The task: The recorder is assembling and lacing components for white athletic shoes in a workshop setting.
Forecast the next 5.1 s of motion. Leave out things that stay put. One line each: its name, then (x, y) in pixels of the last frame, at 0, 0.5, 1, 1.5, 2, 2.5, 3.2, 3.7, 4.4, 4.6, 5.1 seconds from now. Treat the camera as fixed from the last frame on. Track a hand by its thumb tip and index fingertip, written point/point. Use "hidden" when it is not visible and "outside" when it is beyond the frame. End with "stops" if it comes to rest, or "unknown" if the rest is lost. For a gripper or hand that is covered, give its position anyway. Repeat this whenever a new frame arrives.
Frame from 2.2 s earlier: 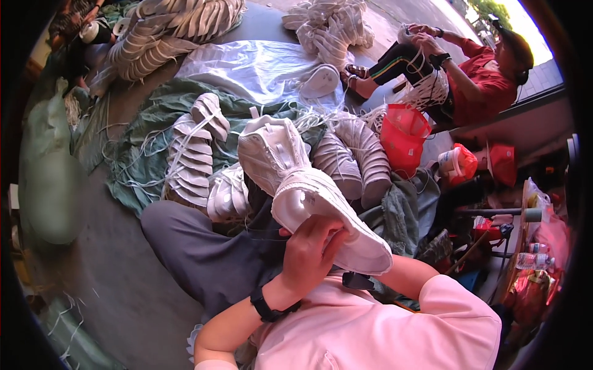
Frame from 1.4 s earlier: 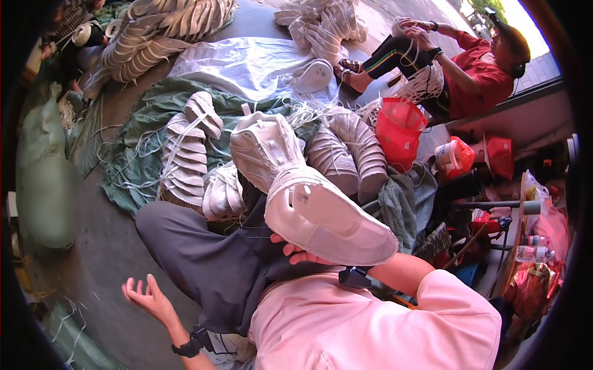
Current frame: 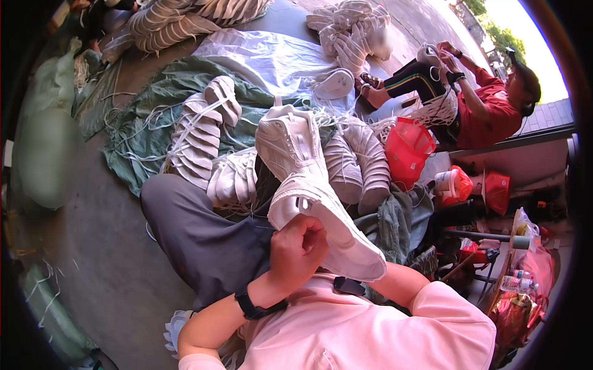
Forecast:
white shoe upper: (328, 225) (329, 226) (327, 230) (338, 218) (328, 224) (319, 229) (324, 230) (324, 230) (326, 230) (329, 228) (339, 221)
left hand: (324, 231)/(321, 228) (274, 235)/(276, 241) (296, 207)/(313, 216) (145, 236)/(155, 223) (193, 234)/(193, 224) (278, 197)/(267, 184) (276, 197)/(270, 183) (271, 203)/(269, 182) (276, 198)/(272, 187) (273, 200)/(271, 187) (137, 229)/(129, 222)
right hand: (332, 227)/(315, 211) (330, 205)/(292, 221) (334, 212)/(306, 212) (330, 208)/(295, 218) (321, 210)/(284, 223) (324, 210)/(282, 227) (322, 211)/(283, 229) (326, 207)/(287, 220) (326, 210)/(286, 227) (328, 208)/(288, 226) (328, 213)/(296, 234)

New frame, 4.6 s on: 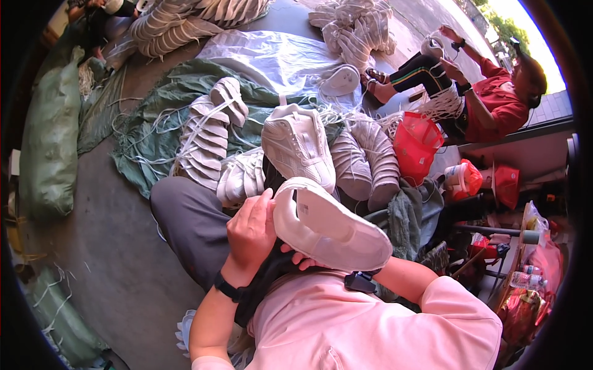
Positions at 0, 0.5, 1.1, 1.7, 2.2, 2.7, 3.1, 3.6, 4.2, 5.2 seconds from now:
white shoe upper: (331, 226) (341, 219) (325, 228) (321, 228) (322, 228) (318, 229) (314, 229) (309, 230) (318, 225) (326, 221)
left hand: (275, 200)/(272, 188) (148, 230)/(139, 224) (298, 247)/(295, 240) (320, 223)/(315, 220) (309, 230)/(305, 229) (151, 240)/(160, 241) (201, 243)/(201, 242) (306, 252)/(306, 232) (321, 242)/(319, 235) (316, 240)/(319, 238)
right hand: (330, 207)/(292, 224) (331, 212)/(300, 232) (327, 225)/(295, 232) (329, 223)/(305, 215) (326, 231)/(313, 208) unknown

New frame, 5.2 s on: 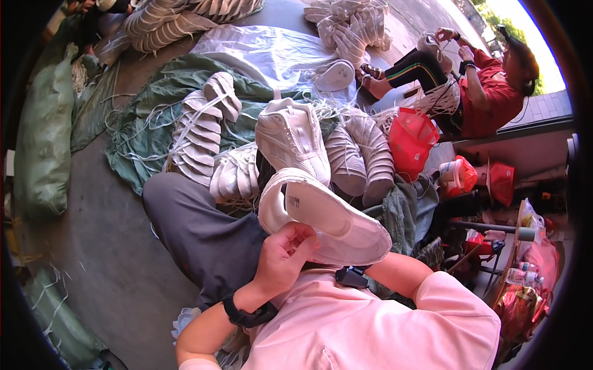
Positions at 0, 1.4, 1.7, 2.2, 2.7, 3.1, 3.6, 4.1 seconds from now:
white shoe upper: (324, 218) hidden (330, 215) (318, 224) (310, 229) (310, 230) (314, 225) (316, 223)
left hand: (314, 238)/(317, 236) (168, 229)/(177, 224) (131, 250)/(139, 247) (278, 239)/(277, 231) (299, 216)/(294, 212) (299, 213)/(295, 214) (290, 222)/(285, 220) (263, 232)/(264, 233)

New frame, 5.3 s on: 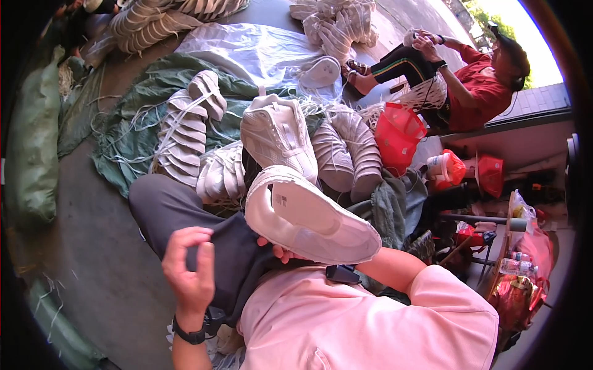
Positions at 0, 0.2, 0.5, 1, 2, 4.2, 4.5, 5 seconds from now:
white shoe upper: hidden hidden hidden (311, 214) (308, 217) (312, 212) (311, 213) (253, 227)
left hand: (210, 243)/(209, 240) (289, 270)/(291, 257) (308, 264)/(312, 247) (316, 259)/(319, 234) (307, 260)/(311, 249) (301, 263)/(301, 253) (308, 266)/(304, 250) (291, 269)/(287, 250)

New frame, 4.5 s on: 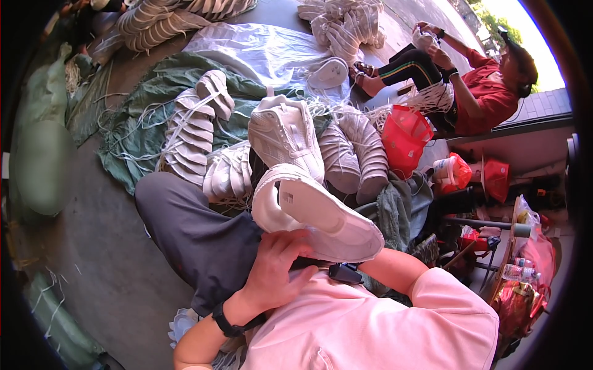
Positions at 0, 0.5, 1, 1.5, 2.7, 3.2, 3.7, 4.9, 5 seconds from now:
white shoe upper: (317, 215) (255, 227) (188, 237) (147, 212) (155, 206) stops
white shoe upper: (285, 138) (285, 138) (285, 138) (285, 138) (314, 107) (314, 131) (288, 162) (256, 203) (256, 204)
left hand: (312, 267)/(309, 250) (296, 269)/(292, 251) (166, 268)/(161, 229) (121, 230)/(129, 211) (156, 215)/(117, 202) (157, 212)/(118, 198) (197, 221)/(196, 197) (265, 218)/(264, 210) (266, 214)/(262, 202)

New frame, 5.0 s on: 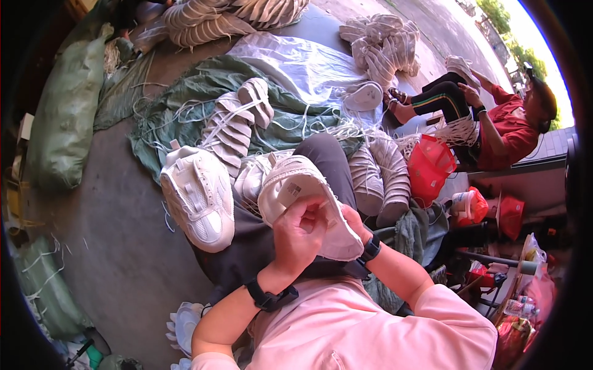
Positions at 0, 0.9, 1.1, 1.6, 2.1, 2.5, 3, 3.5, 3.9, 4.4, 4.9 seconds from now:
white shoe upper: (309, 203) (310, 208) (323, 203) (323, 205) (309, 211) (322, 206) (334, 200) (347, 197) (335, 201) (332, 205) (327, 207)
small white scrap: hidden (296, 214) (189, 228) (179, 254) stops
left hand: (325, 210)/(324, 200) (296, 215)/(295, 211) (193, 230)/(195, 226) (169, 248)/(169, 240) (333, 249)/(338, 219) (341, 254)/(349, 237) (350, 243)/(353, 228) (355, 216)/(356, 193) (359, 210)/(357, 178) (352, 207)/(352, 179) (343, 208)/(345, 182)
right hand: (334, 198)/(319, 210) (343, 205)/(310, 197) (365, 221)/(327, 192) (352, 202)/(322, 186) (343, 216)/(319, 207) (355, 204)/(328, 204) (359, 197)/(332, 198) (380, 196)/(350, 186) (363, 194)/(339, 191) (356, 198)/(332, 198) (350, 201)/(326, 203)

